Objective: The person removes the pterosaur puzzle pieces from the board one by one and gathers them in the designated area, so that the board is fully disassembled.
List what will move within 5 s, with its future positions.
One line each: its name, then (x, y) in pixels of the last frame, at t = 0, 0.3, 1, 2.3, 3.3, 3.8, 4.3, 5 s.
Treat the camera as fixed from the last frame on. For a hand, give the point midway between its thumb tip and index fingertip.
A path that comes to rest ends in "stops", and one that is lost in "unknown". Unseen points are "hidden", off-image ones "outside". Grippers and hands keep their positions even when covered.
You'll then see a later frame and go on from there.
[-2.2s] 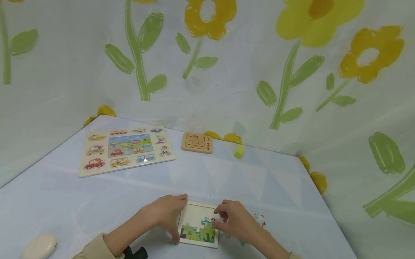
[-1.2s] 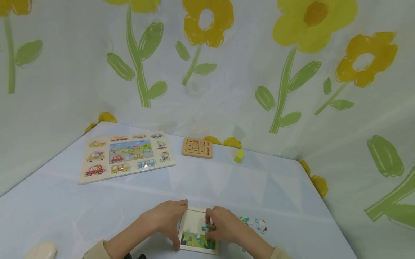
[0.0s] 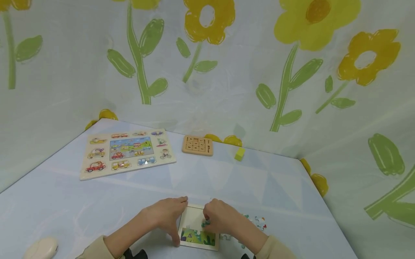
teal pterosaur puzzle piece: (206, 224) (205, 224) (206, 224) (231, 224) (253, 231) (258, 235) stops
right hand: (206, 229) (204, 228) (207, 227) (233, 230) (256, 236) (260, 240) (260, 243) (256, 246)

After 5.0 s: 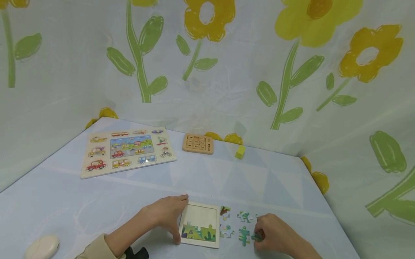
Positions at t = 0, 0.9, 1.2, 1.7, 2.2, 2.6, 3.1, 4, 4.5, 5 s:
green puzzle corner piece with dark purple patch: (188, 232) (188, 232) (188, 232) (188, 232) (188, 232) (188, 231) (190, 228) (189, 228) (190, 227) (199, 227)
right hand: (256, 244) (256, 245) (242, 233) (214, 227) (199, 227) (189, 233) (187, 235) (186, 234) (188, 232) (196, 231)

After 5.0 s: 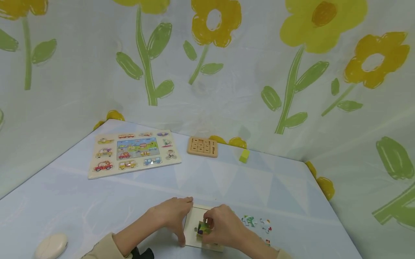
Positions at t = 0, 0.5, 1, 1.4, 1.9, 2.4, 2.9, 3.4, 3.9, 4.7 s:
green puzzle corner piece with dark purple patch: (204, 229) (218, 234) (226, 245) (229, 250) (230, 252) (229, 255) stops
right hand: (201, 233) (216, 238) (226, 252) (228, 257) (229, 258) (229, 249) (201, 236) stops

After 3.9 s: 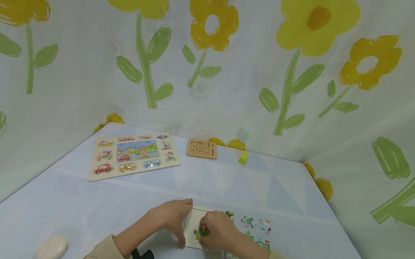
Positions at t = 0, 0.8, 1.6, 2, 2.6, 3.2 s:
green puzzle edge piece with light blue patch: (200, 234) (201, 235) (202, 235) (205, 233) (211, 231) (230, 234)
right hand: (198, 239) (199, 239) (199, 238) (201, 237) (207, 234) (227, 240)

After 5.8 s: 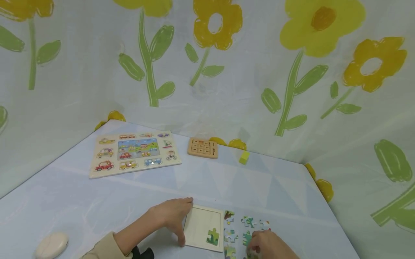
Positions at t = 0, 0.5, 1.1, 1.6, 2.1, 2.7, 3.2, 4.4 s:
green puzzle corner piece with dark plant: (213, 237) (213, 237) (213, 237) (214, 236) (215, 236) (215, 235) (215, 235) (238, 234)
right hand: outside (216, 241) (210, 243) (210, 242) (210, 242) (210, 242) (211, 244) (234, 243)

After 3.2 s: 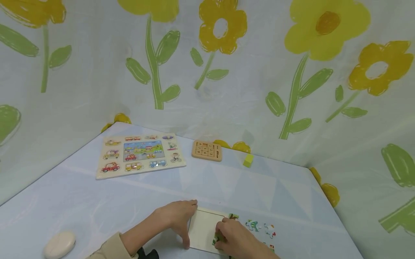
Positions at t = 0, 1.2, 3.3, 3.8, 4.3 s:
green puzzle corner piece with dark plant: (219, 237) (242, 237) hidden hidden hidden
right hand: (215, 246) (238, 246) unknown

